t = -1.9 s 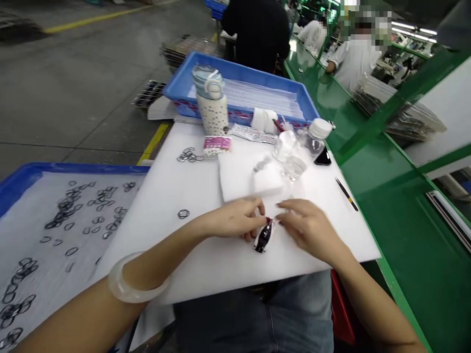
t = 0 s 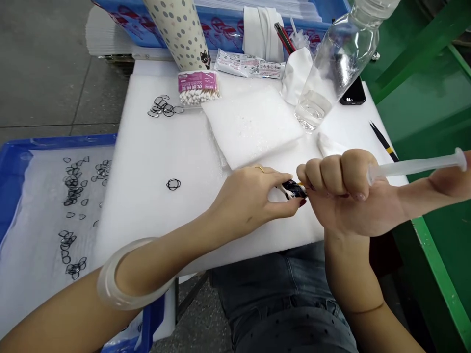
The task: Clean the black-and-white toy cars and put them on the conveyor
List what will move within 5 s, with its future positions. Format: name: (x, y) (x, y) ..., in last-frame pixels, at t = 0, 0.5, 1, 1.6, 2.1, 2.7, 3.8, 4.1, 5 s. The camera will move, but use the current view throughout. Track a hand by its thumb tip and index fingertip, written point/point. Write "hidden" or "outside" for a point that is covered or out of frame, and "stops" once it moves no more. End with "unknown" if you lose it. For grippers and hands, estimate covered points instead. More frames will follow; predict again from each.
black-and-white toy car: (293, 189) (292, 189) (292, 189) (293, 192) (288, 199) stops
clear plastic syringe: (390, 170) (372, 169) (376, 174) (310, 117) (268, 81) stops
white wiping cloth: (329, 145) (329, 145) (329, 145) (329, 145) (329, 145) (343, 155) (431, 136) (345, 129) hidden
left hand: (297, 200)/(294, 192) (297, 200)/(294, 193) (296, 198)/(291, 196) (298, 204)/(290, 189) (281, 194)/(273, 185) (256, 157)/(244, 162) (241, 156)/(237, 140) (237, 157)/(216, 113) (173, 118)/(157, 90)

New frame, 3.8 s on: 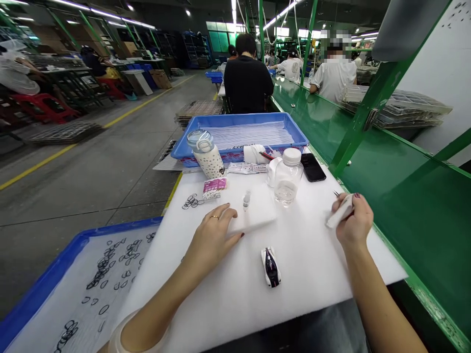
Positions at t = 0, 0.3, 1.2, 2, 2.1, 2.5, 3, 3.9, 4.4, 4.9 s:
white wiping cloth: (340, 211) (295, 210) (326, 143) (309, 211) (309, 211) (310, 210) (322, 207) (318, 231) (258, 273) (258, 274)
small black ring: (184, 262) (184, 262) (184, 262) hidden hidden hidden hidden (259, 283) hidden hidden
left hand: (236, 230)/(233, 219) (233, 231)/(222, 203) (195, 219)/(190, 201) (174, 261)/(181, 259) (171, 262)/(178, 260) (192, 257)/(198, 257) (224, 268)/(232, 268) (259, 280)/(262, 274) (253, 280)/(252, 271) (255, 278)/(254, 273)
right hand: (349, 194)/(341, 204) (283, 212)/(291, 214) (329, 140)/(327, 151) (299, 216)/(309, 219) (299, 215)/(309, 218) (298, 216)/(309, 216) (323, 195)/(322, 204) (297, 237)/(305, 237) (261, 284)/(254, 280) (260, 284)/(254, 282)

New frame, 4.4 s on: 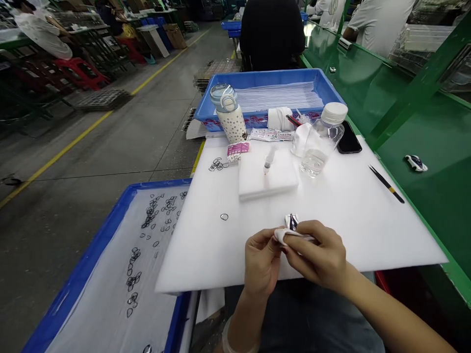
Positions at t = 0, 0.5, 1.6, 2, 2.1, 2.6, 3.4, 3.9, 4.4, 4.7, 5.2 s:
black-and-white toy car: (292, 225) (292, 225) (292, 225) (294, 231) (294, 230) (295, 232) (294, 234) (293, 233) (430, 223) outside outside
black-and-white toy car: (416, 163) (416, 163) (416, 163) (416, 163) (416, 163) (416, 163) (416, 163) (416, 163) (416, 163) (416, 163) outside
white wiping cloth: (286, 234) (285, 235) (323, 228) (311, 229) (311, 229) (310, 231) (310, 240) (339, 195) (350, 202) stops
left hand: (286, 238)/(283, 231) (287, 237)/(284, 233) (295, 237)/(300, 232) (293, 236)/(292, 223) (291, 236)/(292, 221) (290, 238)/(295, 216) (283, 235)/(294, 221) (274, 229)/(285, 218) (283, 234)/(286, 225) (286, 238)/(287, 228) (287, 235)/(289, 228)
right hand: (294, 243)/(286, 239) (292, 243)/(285, 241) (312, 228)/(316, 234) (307, 230)/(306, 231) (306, 230)/(305, 231) (302, 229)/(306, 233) (308, 245)/(300, 239) (326, 212)/(325, 198) (420, 230)/(426, 210) outside (460, 212)/outside

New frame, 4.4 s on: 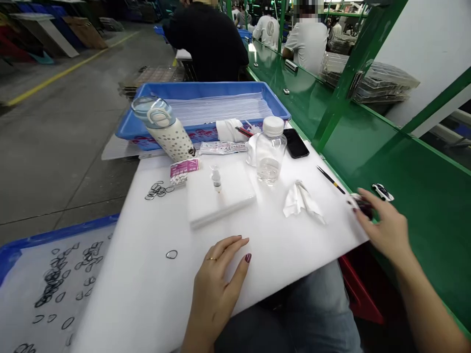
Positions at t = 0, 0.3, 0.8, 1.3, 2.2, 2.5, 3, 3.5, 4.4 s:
black-and-white toy car: (362, 205) (419, 237) (429, 245) (454, 262) hidden hidden hidden hidden hidden
black-and-white toy car: (383, 192) (383, 192) (388, 190) (251, 255) (253, 255) (252, 251) (250, 251) (252, 250) (259, 251)
clear plastic syringe: (216, 179) (216, 179) (216, 179) (216, 179) (259, 204) (294, 216) (282, 220) (284, 223) (233, 178)
left hand: (245, 254)/(248, 241) (248, 256)/(250, 244) (249, 253)/(252, 243) (240, 248)/(231, 236) (258, 259)/(257, 240) (258, 253)/(256, 240) (259, 251)/(256, 242) (259, 250)/(256, 241) (255, 264)/(256, 241)
right hand: (357, 212)/(358, 195) (409, 230)/(411, 221) (380, 190)/(387, 186) (267, 241)/(249, 244) (252, 200)/(247, 205) (326, 191)/(287, 237) (306, 201)/(282, 239) (272, 223)/(281, 242) (277, 165)/(277, 181)

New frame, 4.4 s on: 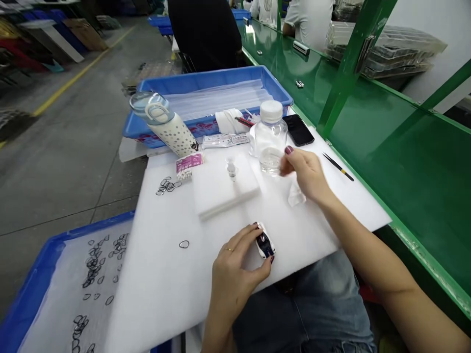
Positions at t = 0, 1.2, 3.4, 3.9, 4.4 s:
white wiping cloth: (296, 193) (293, 192) (333, 151) (331, 144) (263, 119)
clear bottle with white cap: (271, 138) (271, 138) (344, 128) (307, 146) (259, 141)
left hand: (261, 254)/(261, 232) (181, 247)/(187, 243) unknown
right hand: (277, 155)/(278, 172) (287, 172)/(294, 182) (360, 120)/(347, 122) (343, 121)/(338, 126) (253, 94)/(261, 102)

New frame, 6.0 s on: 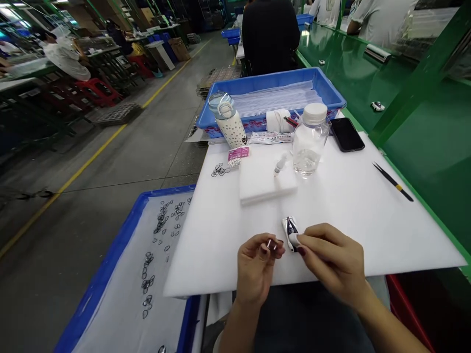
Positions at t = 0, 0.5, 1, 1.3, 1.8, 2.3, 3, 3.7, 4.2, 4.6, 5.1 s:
white wiping cloth: (295, 239) (293, 243) (267, 246) (290, 235) (273, 253) (337, 225) (336, 222) (335, 220) (325, 224) stops
small black ring: (272, 245) (269, 248) (262, 254) (267, 251) (266, 253) (269, 254) (276, 251) (287, 239) (293, 242) hidden hidden
left hand: (269, 245)/(271, 238) (272, 249)/(268, 244) (270, 250)/(266, 247) (266, 253)/(263, 247) (271, 254)/(267, 248) (269, 255)/(269, 248) (276, 253)/(275, 245) (285, 242)/(287, 236) (290, 242)/(292, 237) (289, 240)/(288, 227) (287, 239)/(288, 226)
right hand: (303, 244)/(292, 242) (297, 251)/(291, 252) (278, 258)/(269, 250) (298, 242)/(290, 237) (284, 265)/(281, 268) (348, 229)/(336, 224) unknown

